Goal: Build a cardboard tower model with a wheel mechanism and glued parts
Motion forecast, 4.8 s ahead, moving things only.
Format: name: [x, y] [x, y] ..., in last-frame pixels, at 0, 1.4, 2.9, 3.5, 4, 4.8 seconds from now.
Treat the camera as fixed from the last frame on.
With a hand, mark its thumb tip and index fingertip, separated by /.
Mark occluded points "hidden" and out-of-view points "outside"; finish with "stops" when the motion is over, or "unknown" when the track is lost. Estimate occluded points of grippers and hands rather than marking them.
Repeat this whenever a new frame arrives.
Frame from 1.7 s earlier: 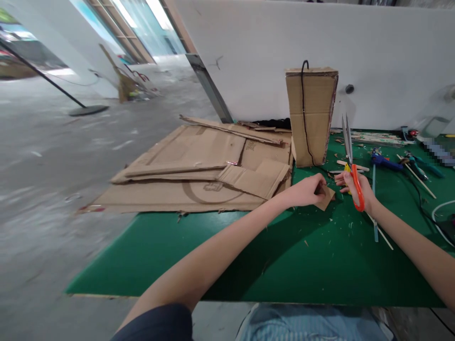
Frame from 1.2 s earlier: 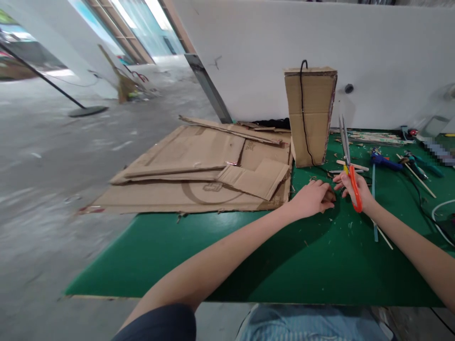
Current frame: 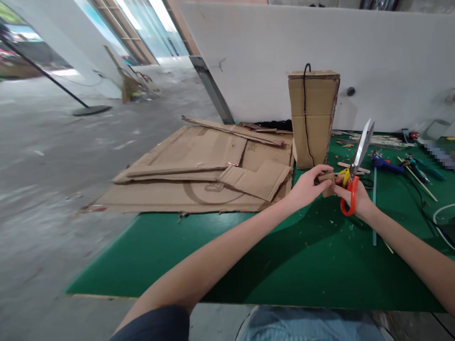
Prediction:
orange and yellow scissors: [353, 173] [357, 170] [353, 172] [360, 173] [352, 174] [339, 175]
small brown cardboard piece: [328, 182] [334, 184] [336, 183] [336, 182] [336, 182] [295, 133]
left hand: [330, 182]/[333, 170] [331, 196]/[336, 178] [324, 189]/[331, 186] [334, 194]/[332, 172] [327, 190]/[328, 176] [294, 145]/[287, 130]

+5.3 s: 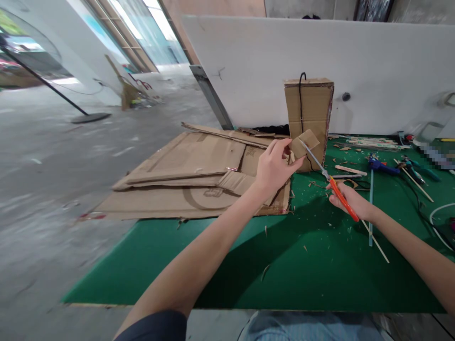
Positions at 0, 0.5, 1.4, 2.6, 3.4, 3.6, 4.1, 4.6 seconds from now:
orange and yellow scissors: [334, 180] [332, 182] [332, 183] [356, 169] [341, 173] [338, 177] stops
small brown cardboard piece: [301, 145] [306, 150] [306, 151] [317, 197] [320, 204] stops
left hand: [299, 157]/[293, 143] [303, 161]/[298, 147] [303, 162]/[298, 149] [316, 207]/[318, 193] [319, 214]/[322, 201] stops

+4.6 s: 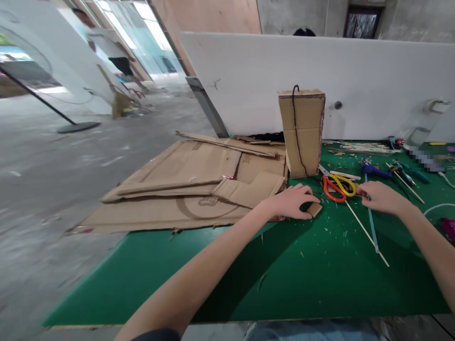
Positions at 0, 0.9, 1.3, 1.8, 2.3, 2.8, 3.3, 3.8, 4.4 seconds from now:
thin metal rod: [358, 193] [378, 168] [359, 179] hidden hidden hidden hidden hidden hidden
right hand: [365, 197]/[359, 197] [379, 166]/[381, 164] [362, 163]/[363, 162] [321, 172]/[334, 195] [316, 189]/[328, 206] [318, 188]/[330, 204] [315, 191]/[328, 207] [312, 195]/[323, 210] [314, 196]/[325, 212]

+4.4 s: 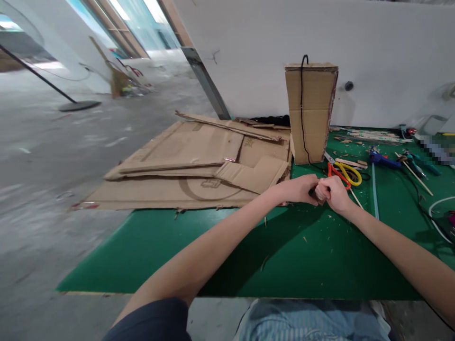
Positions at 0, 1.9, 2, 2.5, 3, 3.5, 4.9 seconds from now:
small brown cardboard piece: hidden [313, 142] [313, 145] [315, 149] [314, 149] [317, 152] [318, 152]
left hand: [316, 205]/[318, 196] [313, 147]/[318, 137] [312, 149]/[319, 139] [313, 152]/[320, 142] [314, 153]/[319, 144] [315, 156]/[321, 148] [318, 158]/[322, 146]
right hand: [319, 182]/[329, 198] [324, 158]/[326, 159] [327, 157]/[328, 160] [328, 156]/[329, 166] [327, 161]/[328, 166] [327, 158]/[334, 167] [328, 160]/[330, 166]

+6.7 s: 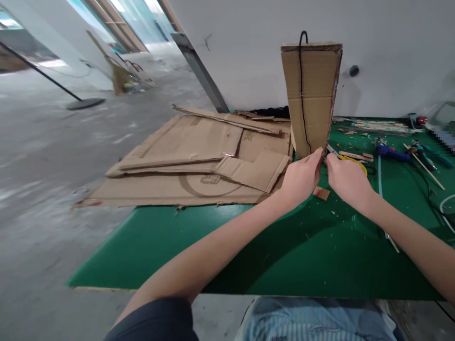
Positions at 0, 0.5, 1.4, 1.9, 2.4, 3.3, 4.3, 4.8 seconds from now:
small brown cardboard piece: [322, 155] [324, 153] [324, 153] [322, 156] [353, 162] [332, 146] [325, 177] [323, 176]
small cardboard square with red mark: [321, 193] [321, 193] [321, 193] [321, 193] [321, 193] [322, 157] [324, 188] [324, 188]
left hand: [317, 163]/[323, 150] [318, 160]/[324, 147] [329, 161]/[309, 114] [327, 167]/[331, 154] [318, 200]/[321, 187] [329, 165]/[324, 154] [331, 187]/[325, 184] [331, 185]/[328, 180]
right hand: [329, 164]/[327, 170] [322, 155]/[329, 166] [323, 149]/[330, 162] [320, 157]/[329, 165] [346, 151]/[348, 154] [343, 138]/[342, 142] [324, 173]/[330, 177] [327, 171]/[331, 176]

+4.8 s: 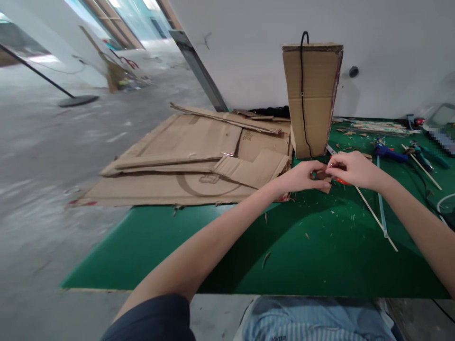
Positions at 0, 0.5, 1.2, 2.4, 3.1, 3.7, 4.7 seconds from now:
small brown cardboard piece: [323, 175] [334, 181] [330, 179] [327, 172] [326, 176] [325, 175] [320, 163]
small cardboard square with red mark: [325, 189] [325, 189] [325, 189] [325, 189] [325, 189] [325, 189] [309, 156]
left hand: [331, 185]/[328, 180] [320, 195]/[324, 181] [327, 182]/[325, 177] [314, 186]/[322, 178] [329, 177]/[327, 178] [331, 182]/[327, 180] [309, 159]/[312, 157]
right hand: [328, 171]/[331, 175] [330, 172]/[325, 176] [324, 172]/[317, 175] [331, 164]/[330, 165] [329, 171]/[331, 174] [327, 171]/[330, 175] [333, 163]/[329, 163]

